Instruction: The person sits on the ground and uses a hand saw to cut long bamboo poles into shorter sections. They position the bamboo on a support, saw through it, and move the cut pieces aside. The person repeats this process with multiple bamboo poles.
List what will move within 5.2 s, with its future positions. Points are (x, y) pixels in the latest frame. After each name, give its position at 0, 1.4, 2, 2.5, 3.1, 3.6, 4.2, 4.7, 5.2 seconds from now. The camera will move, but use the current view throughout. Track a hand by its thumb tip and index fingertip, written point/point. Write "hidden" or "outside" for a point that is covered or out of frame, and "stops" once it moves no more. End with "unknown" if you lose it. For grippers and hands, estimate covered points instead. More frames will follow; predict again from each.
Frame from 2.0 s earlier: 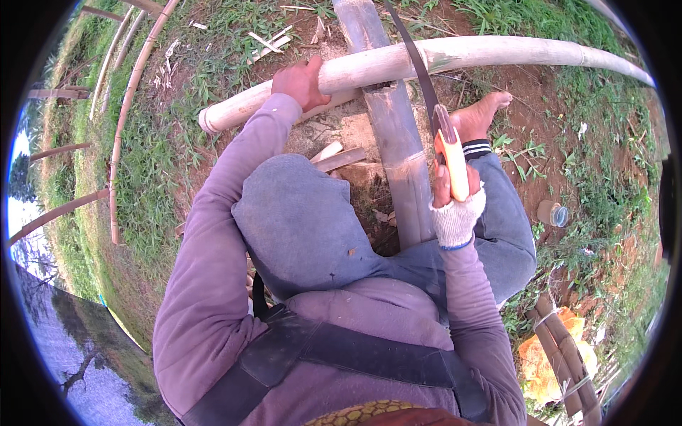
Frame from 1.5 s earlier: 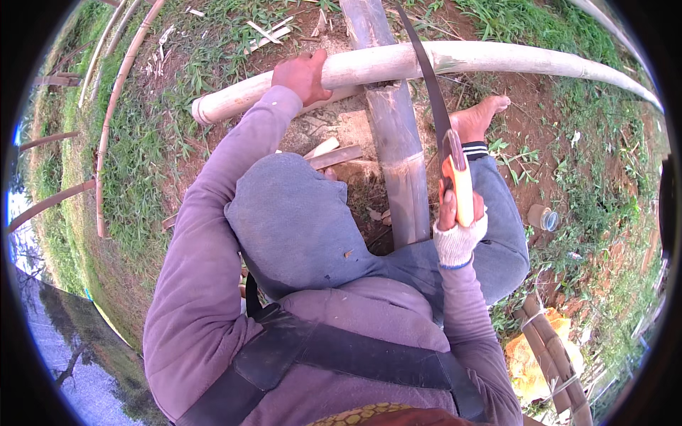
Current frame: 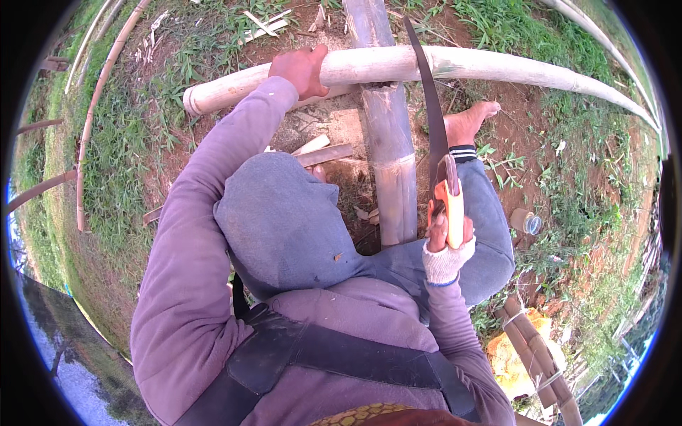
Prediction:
hand saw with orange handle: (441, 154) (441, 71) (436, 92) (432, 90) (448, 140) (437, 101) (449, 160) (439, 147) (431, 67)
right hand: (439, 200)/(443, 198) (454, 113)/(462, 98) (449, 142)/(458, 122) (451, 134)/(456, 116) (457, 187)/(469, 165) (451, 151)/(460, 131) (457, 196)/(469, 171) (454, 189)/(461, 166) (447, 109)/(455, 93)

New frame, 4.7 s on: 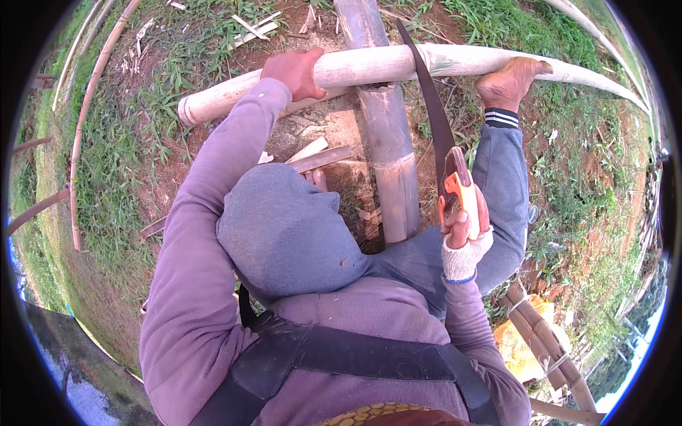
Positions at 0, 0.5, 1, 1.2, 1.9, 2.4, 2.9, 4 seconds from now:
hand saw with orange handle: (447, 151) (438, 71) (444, 76) (440, 85) (374, 75) (364, 83) (356, 83) (384, 169)
long bamboo pole: (464, 60) (476, 64) (483, 66) (475, 66) (445, 58) (437, 62) (439, 62) (425, 59)
left hand: (325, 94)/(324, 57) (330, 90)/(330, 55) (336, 91)/(331, 57) (329, 89)/(330, 53) (266, 98)/(264, 59) (220, 116)/(214, 77) (217, 112)/(209, 83) (212, 116)/(207, 84)
right hand: (461, 193)/(467, 169) (454, 113)/(461, 97) (463, 121)/(468, 105) (451, 130)/(463, 111) (375, 134)/(395, 108) (364, 134)/(383, 114) (381, 102)/(397, 89) (409, 222)/(420, 192)

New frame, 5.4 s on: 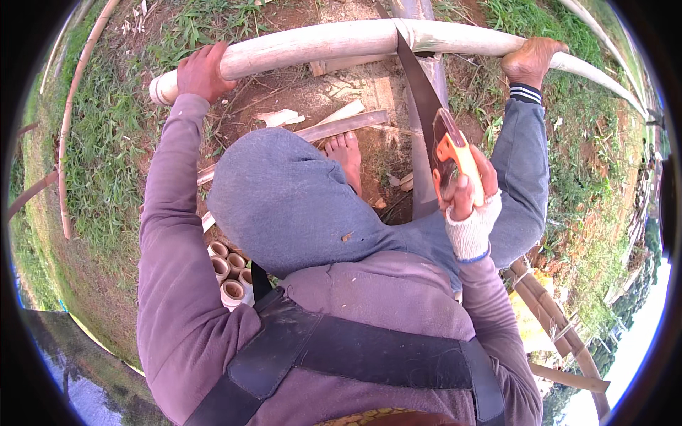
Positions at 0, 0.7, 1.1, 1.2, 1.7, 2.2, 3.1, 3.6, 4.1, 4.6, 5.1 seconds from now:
hand saw with orange handle: (437, 122) (425, 78) (436, 135) (422, 55) (420, 49) (419, 47) (423, 67) (426, 97) (425, 83) (425, 77) (420, 68)
long bamboo pole: (464, 37) (466, 43) (460, 38) (475, 46) (479, 46) (479, 45) (477, 48) (476, 43) (478, 45) (482, 46) (488, 46)
right hand: (461, 169)/(464, 146) (443, 105)/(448, 90) (453, 175)/(459, 154) (430, 70)/(437, 59) (430, 64)/(436, 55) (421, 60)/(428, 50) (430, 96)/(437, 81) (443, 133)/(449, 113) (439, 118)/(447, 97) (432, 114)/(440, 94) (425, 105)/(435, 86)

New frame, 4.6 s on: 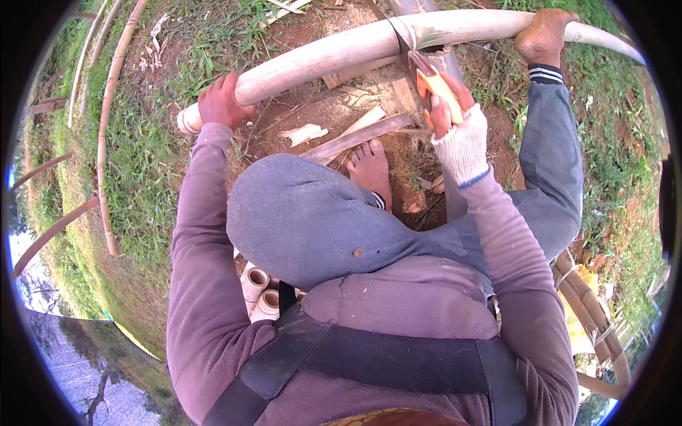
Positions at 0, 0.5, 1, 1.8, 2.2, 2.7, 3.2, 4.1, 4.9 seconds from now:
hand saw with orange handle: (424, 72) (417, 64) (412, 49) (404, 59) (446, 148) (434, 130) (419, 102) (390, 116) (405, 131)
short bamboo section: hidden hidden hidden hidden hidden hidden hidden (295, 84) (594, 38)
left hand: (248, 105)/(237, 74) (251, 104)/(239, 74) (253, 106)/(240, 75) (307, 89)/(293, 42) (318, 87)/(307, 54) (316, 89)/(309, 51) (317, 88)/(310, 50) (306, 107)/(289, 58) (606, 123)/outside
right hand: (439, 110)/(445, 86) (431, 102)/(439, 78) (420, 82)/(429, 60) (401, 93)/(418, 78) (448, 188)/(462, 178) (434, 166)/(444, 159) (425, 142)/(436, 136) (397, 187)/(410, 150) (481, 193)/(535, 155)

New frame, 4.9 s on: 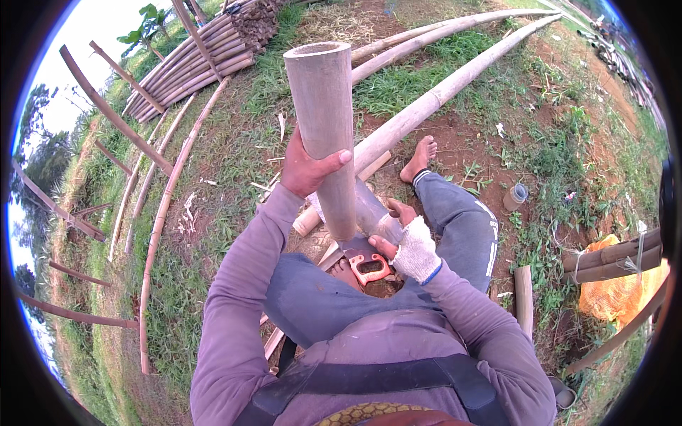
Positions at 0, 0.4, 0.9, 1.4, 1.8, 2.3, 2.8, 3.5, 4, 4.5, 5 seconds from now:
long bamboo pole: (437, 98) (437, 98) (437, 98) (437, 98) (437, 98) (387, 110) (411, 91) (311, 153) (293, 156) (324, 154) (392, 121)
short bamboo section: (325, 133) (452, 113) hidden hidden hidden hidden hidden hidden hidden hidden hidden
left hand: (346, 156)/(323, 120) (427, 134)/(434, 104) (353, 172)/(353, 154) (327, 169)/(326, 154) (305, 197)/(303, 181) (332, 193)/(319, 165) (366, 176)/(355, 150) (221, 289)/(215, 258) (241, 267)/(221, 234) (284, 248)/(276, 229) (347, 196)/(352, 173)
right hand: (371, 242)/(391, 200) (414, 257)/(461, 212) unknown

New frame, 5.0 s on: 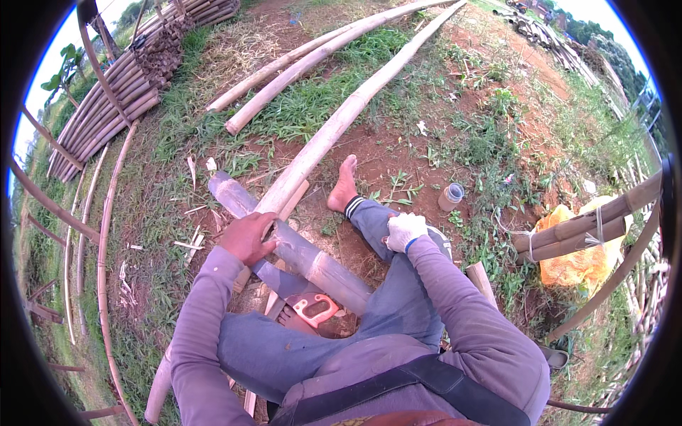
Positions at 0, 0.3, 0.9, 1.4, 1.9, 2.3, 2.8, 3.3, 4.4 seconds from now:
hand saw with orange handle: (290, 290) (290, 290) (290, 290) (290, 290) (290, 290) (290, 290) (290, 290) (290, 290) (280, 274)
long bamboo pole: (304, 163) (312, 156) (310, 156) (308, 157) (305, 160) (303, 161) (297, 162) (250, 239) (250, 239)
thin pale bamboo strip: (213, 401) (213, 401) (213, 401) (213, 401) (213, 401) (213, 401) (213, 401) (213, 401) (229, 403)
left hand: (271, 249)/(271, 220) (256, 277)/(253, 256) (235, 285)/(227, 265) (228, 288)/(222, 269) (216, 276)/(215, 269) (209, 273)/(211, 267) (214, 272)/(213, 265) (257, 342)/(258, 340) (266, 364)/(261, 359)
right hand: (386, 241)/(396, 221) (384, 241)/(393, 221) (382, 240)/(392, 225) (385, 240)/(392, 226) (385, 239)/(393, 226) (384, 240)/(392, 226) (384, 237)/(393, 223) (384, 234)/(384, 211) (299, 320)/(277, 307)

